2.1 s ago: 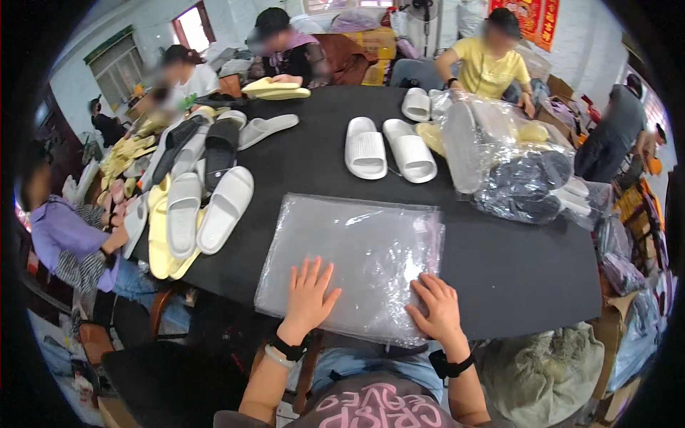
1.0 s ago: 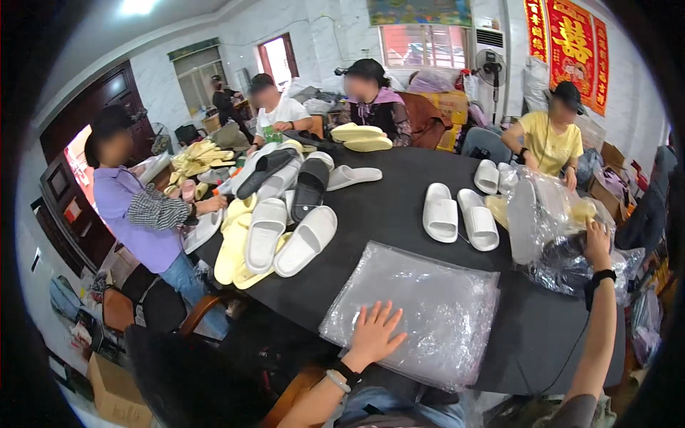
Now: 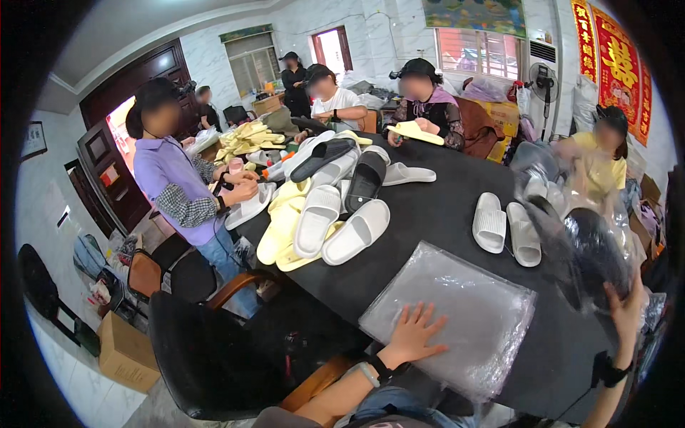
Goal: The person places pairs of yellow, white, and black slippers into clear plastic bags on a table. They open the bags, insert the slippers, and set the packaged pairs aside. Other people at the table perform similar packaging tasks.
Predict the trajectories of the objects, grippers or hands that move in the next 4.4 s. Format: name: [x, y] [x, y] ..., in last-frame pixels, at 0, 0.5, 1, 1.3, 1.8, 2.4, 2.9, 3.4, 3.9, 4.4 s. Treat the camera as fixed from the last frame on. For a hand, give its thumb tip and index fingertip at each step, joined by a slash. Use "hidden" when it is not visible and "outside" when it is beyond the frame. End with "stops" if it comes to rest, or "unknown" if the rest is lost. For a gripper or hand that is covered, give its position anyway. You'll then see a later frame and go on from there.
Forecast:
pair of black slippers: [592, 255] [439, 334] [464, 325] [466, 322] [464, 317] [469, 320] [470, 320] [461, 324] [463, 322] [455, 316]
clear plastic bag: [583, 246] [446, 342] [469, 331] [473, 329] [475, 323] [476, 323] [476, 326] [461, 327] [461, 322] [459, 321]
left hand: [444, 347]/[444, 316] [438, 350]/[441, 320] [428, 348]/[427, 320] [425, 348]/[421, 324] [422, 347]/[419, 326] [412, 327]/[418, 304] [388, 312]/[389, 298] [372, 326]/[375, 312] [417, 309]/[421, 293] [413, 308]/[415, 292]
right hand: [613, 288]/[634, 259] [486, 323]/[483, 307] [539, 315]/[542, 294] [479, 388]/[483, 382] [440, 382]/[445, 359] [495, 378]/[489, 362] [524, 378]/[535, 365] [537, 368]/[538, 357] [468, 355]/[466, 341] [452, 336]/[447, 324]

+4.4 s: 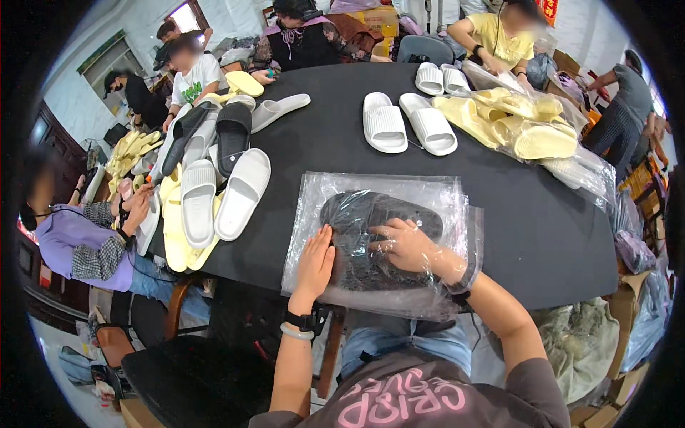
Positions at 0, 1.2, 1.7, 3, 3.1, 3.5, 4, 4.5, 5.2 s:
pair of black slippers: [380, 238] [415, 253] [415, 256] [415, 256] [415, 256] [386, 239] [389, 246] [377, 241] [334, 243]
left hand: [331, 248]/[327, 228] [337, 263]/[325, 232] [308, 194]/[295, 170] [329, 252]/[316, 227] [330, 252]/[316, 228] [329, 252]/[319, 228] [365, 263]/[363, 250] [386, 253]/[379, 229] [346, 250]/[336, 232]
right hand: [388, 260]/[376, 249] [418, 271]/[414, 261] [412, 269]/[408, 251] [412, 268]/[408, 248] [411, 268]/[408, 247] [379, 260]/[382, 234] [440, 276]/[443, 253] [436, 269]/[437, 252] [434, 272]/[437, 259]

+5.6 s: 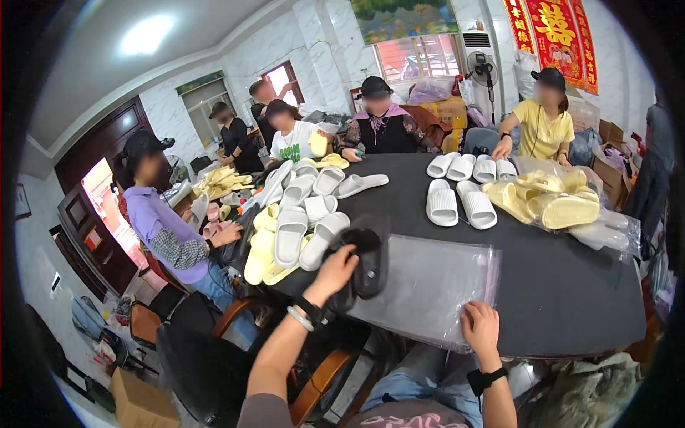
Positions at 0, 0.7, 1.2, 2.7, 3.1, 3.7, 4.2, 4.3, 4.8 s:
pair of black slippers: [355, 264] [319, 215] stops
pair of white ribbed slippers: [459, 203] [459, 203] [459, 203] [459, 203] [458, 204] [431, 209] [430, 204] [424, 203] [424, 202]
left hand: [356, 258]/[353, 247] [314, 207]/[315, 203] [367, 299]/[360, 279] [381, 292]/[376, 274] [381, 293]/[375, 275] [379, 292]/[373, 274] stops
right hand: [465, 317]/[469, 307] [469, 330]/[472, 317] [468, 328]/[471, 313] [479, 230]/[478, 220] [475, 226]/[476, 225] [425, 223]/[426, 220] [441, 234]/[446, 223] [431, 237]/[434, 219] [550, 206]/[553, 182]

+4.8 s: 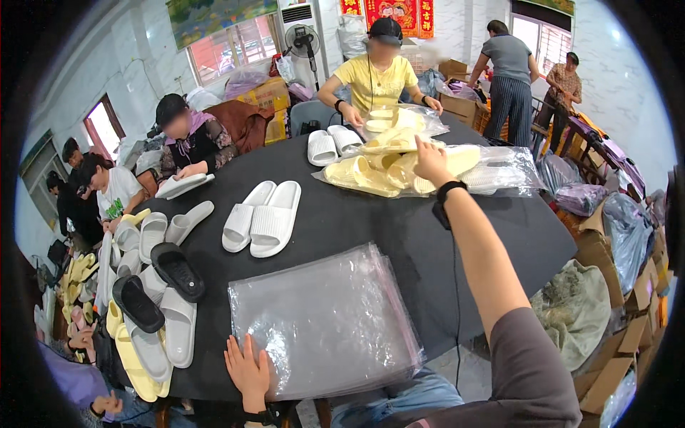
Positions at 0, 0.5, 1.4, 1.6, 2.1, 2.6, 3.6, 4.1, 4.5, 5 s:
pair of yellow slippers: [441, 167] [439, 166] [322, 323] [322, 323] [331, 319] [323, 322] [316, 314] [312, 312] [339, 307] [449, 259]
clear plastic bag: [446, 168] [446, 168] [332, 330] [332, 330] [335, 330] [327, 331] [317, 331] [310, 330] [315, 330] [316, 328]
right hand: [420, 165]/[417, 137] [443, 173]/[440, 162] [320, 405]/[291, 390] [370, 376]/[355, 352] [409, 334]/[414, 329] [424, 358]/[420, 361] [370, 301]/[354, 281] [330, 334]/[316, 324] [349, 317]/[346, 313] [464, 258]/[461, 257]

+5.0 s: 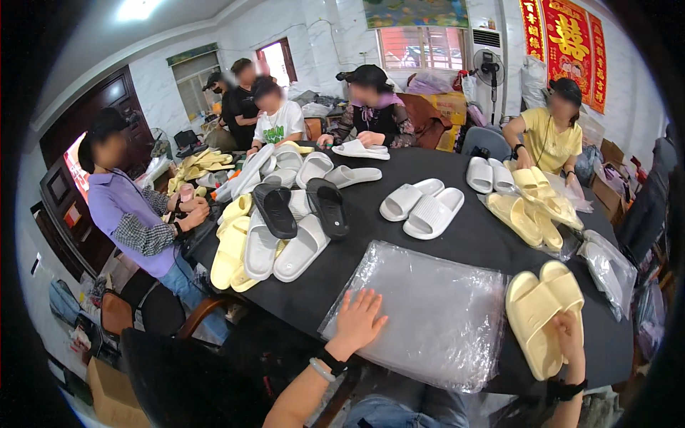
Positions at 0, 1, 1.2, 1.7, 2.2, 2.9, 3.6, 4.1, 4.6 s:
pair of yellow slippers: [545, 316] [438, 306] [436, 306] [435, 303] [375, 212] [378, 206] stops
left hand: [384, 318]/[379, 295] [355, 314]/[350, 290] [363, 316]/[364, 291] [438, 316]/[437, 295] [381, 219]/[376, 212] [351, 287]/[341, 266] [349, 298]/[352, 278] [382, 326]/[382, 301] [374, 327]/[374, 301]
right hand: [555, 321]/[552, 320] [461, 344]/[467, 318] [461, 365]/[479, 332] [452, 369]/[474, 335] [452, 370]/[471, 339] [459, 368]/[475, 340] [465, 357]/[477, 337] [464, 369]/[474, 344] [599, 302]/[613, 276]

